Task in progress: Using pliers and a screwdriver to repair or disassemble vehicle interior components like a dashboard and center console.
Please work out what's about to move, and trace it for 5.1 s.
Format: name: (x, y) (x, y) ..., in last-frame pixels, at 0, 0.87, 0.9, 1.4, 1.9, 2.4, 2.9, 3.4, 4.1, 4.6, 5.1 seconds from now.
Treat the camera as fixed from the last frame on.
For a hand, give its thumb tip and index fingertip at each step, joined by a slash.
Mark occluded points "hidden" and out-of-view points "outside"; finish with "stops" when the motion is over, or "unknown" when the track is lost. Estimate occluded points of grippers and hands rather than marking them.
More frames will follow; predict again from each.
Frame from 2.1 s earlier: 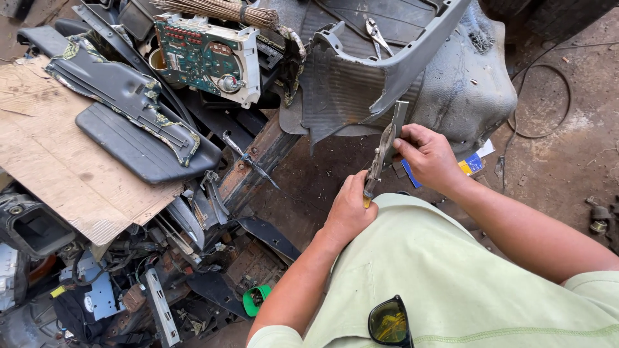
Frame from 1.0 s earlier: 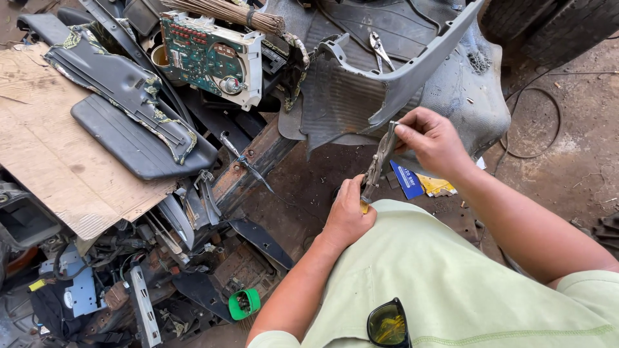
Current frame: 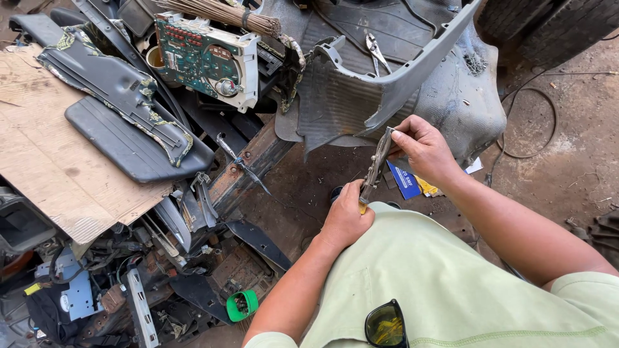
yellow-handled tin snips: (369, 181) (374, 189) (374, 190) (372, 190) (375, 193) (385, 191) (386, 197) (365, 209) (265, 151) (253, 146) (212, 166)
narrow gray plastic strip: (385, 147) (385, 157) (385, 157) (378, 158) (391, 161) (398, 157) (411, 166) (439, 174) (379, 155) (370, 173) (349, 176)
left hand: (367, 208)/(362, 181) (365, 211)/(363, 185) (365, 210)/(362, 184) (363, 207)/(359, 191) (364, 210)/(363, 194) (372, 209)/(371, 187) (371, 219)/(370, 197) (370, 229)/(364, 205) (292, 159)/(289, 155) (277, 152)/(269, 156) (247, 173)/(228, 172)
right hand: (395, 132)/(394, 135) (383, 147)/(384, 136) (382, 146)/(384, 135) (374, 149)/(372, 149) (389, 149)/(390, 146) (395, 142)/(396, 144) (412, 152)/(411, 157) (419, 150)/(415, 149) (379, 161)/(375, 162) (374, 167)/(368, 176) (353, 173)/(345, 175)

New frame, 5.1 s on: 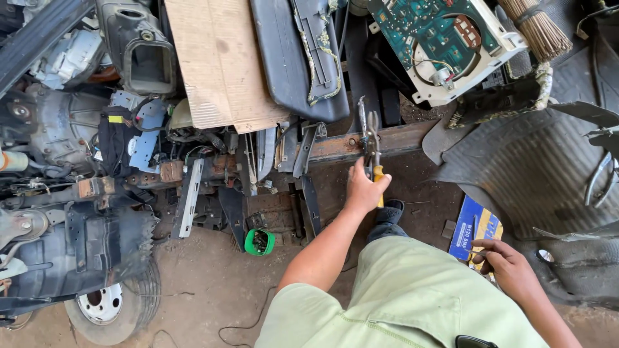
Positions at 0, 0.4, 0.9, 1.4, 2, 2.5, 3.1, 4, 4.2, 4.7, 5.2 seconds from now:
yellow-handled tin snips: (374, 158) (325, 162) (305, 164) (287, 150) (295, 146) stops
narrow gray plastic strip: (481, 251) (484, 259) (484, 261) (474, 259) (468, 213) (497, 249) (589, 292) (487, 258) (483, 244) (450, 229) (475, 254)
tapered gray plastic offcut: hidden hidden hidden hidden (442, 224) (469, 248) (356, 153) (321, 181) (321, 223) (270, 243) hidden
left hand: (388, 178)/(363, 156) (345, 172)/(317, 164) (323, 174)/(294, 168) (307, 149)/(273, 161) (445, 228)/(448, 211) (449, 249)/(442, 251) (354, 172)/(358, 170) (317, 189)/(316, 185) (319, 233)/(318, 230) (271, 256)/(266, 257) (330, 192)/(327, 188)
right hand: (489, 254)/(475, 246) (490, 255)/(479, 255) (484, 252)/(476, 253) (483, 252)/(473, 251) (483, 221)/(475, 207) (506, 247)/(500, 243) (608, 287)/(606, 278) (488, 254)/(488, 251) (483, 251)/(482, 242) (453, 230)/(456, 231) (477, 255)/(476, 247)

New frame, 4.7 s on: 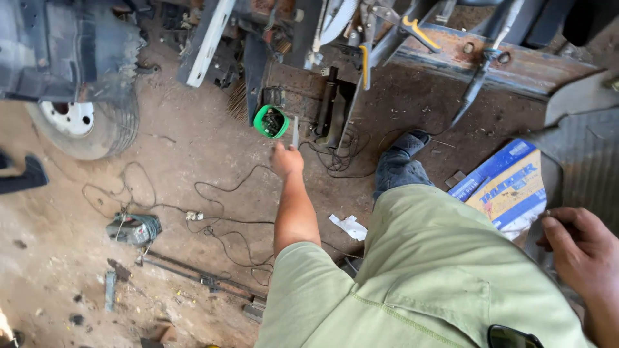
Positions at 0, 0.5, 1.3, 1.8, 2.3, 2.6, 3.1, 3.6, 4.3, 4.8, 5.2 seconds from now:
narrow gray plastic strip: (544, 217) (544, 248) (617, 278) (598, 282) (612, 318) outside (618, 294) outside outside outside outside
soldering iron with blue collar: (489, 56) (489, 56) (479, 78) (592, 236) (599, 271) (617, 280) outside outside outside outside outside
left hand: (293, 149)/(285, 147) (406, 108)/(403, 101) (492, 93)/(482, 96) (595, 254)/(584, 252) (592, 294)/(585, 289) (601, 302)/(598, 295) (617, 291)/outside outside outside outside outside
right hand: (550, 221)/(550, 222) (549, 251)/(550, 241) outside (605, 287)/(607, 282) (603, 322)/(606, 316) outside outside outside outside outside outside

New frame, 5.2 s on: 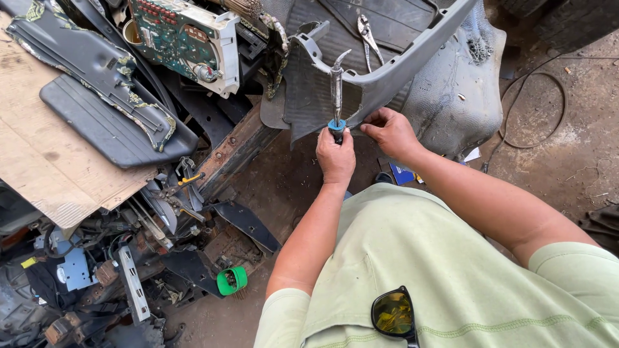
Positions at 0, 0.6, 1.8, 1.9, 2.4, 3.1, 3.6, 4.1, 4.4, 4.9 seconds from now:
narrow gray plastic strip: (356, 127) (348, 120) (346, 121) (349, 121) (354, 117) stops
soldering iron with blue collar: (337, 126) (334, 126) (320, 134) (323, 129) (330, 124) (329, 120) (329, 120) (332, 121) stops
right hand: (363, 128)/(367, 124) (358, 129)/(348, 111) (358, 126)/(360, 113) (359, 126)/(361, 114) (365, 123)/(364, 112) (360, 121)/(360, 106) (360, 121)/(359, 105) (360, 117)/(356, 106) (362, 118)/(354, 111) (362, 122)/(353, 117)

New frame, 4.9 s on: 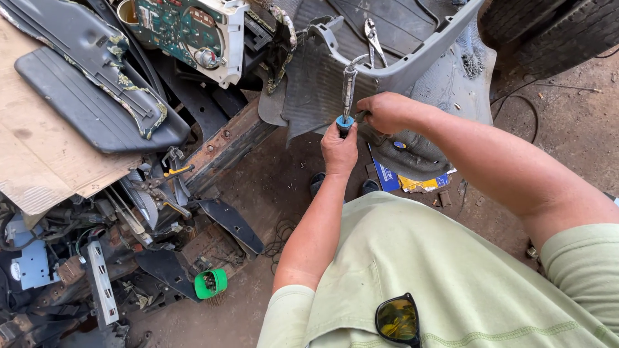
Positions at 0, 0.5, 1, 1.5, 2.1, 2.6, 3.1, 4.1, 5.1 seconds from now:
soldering iron with blue collar: (344, 121) (344, 119) (317, 153) (324, 146) (331, 182) (332, 176) (333, 174) stops
left hand: (355, 123)/(351, 122) (356, 123)/(351, 122) (331, 160)/(324, 157) (335, 152)/(331, 150) (333, 192)/(327, 182) (333, 186)/(329, 176) (334, 184)/(329, 173) stops

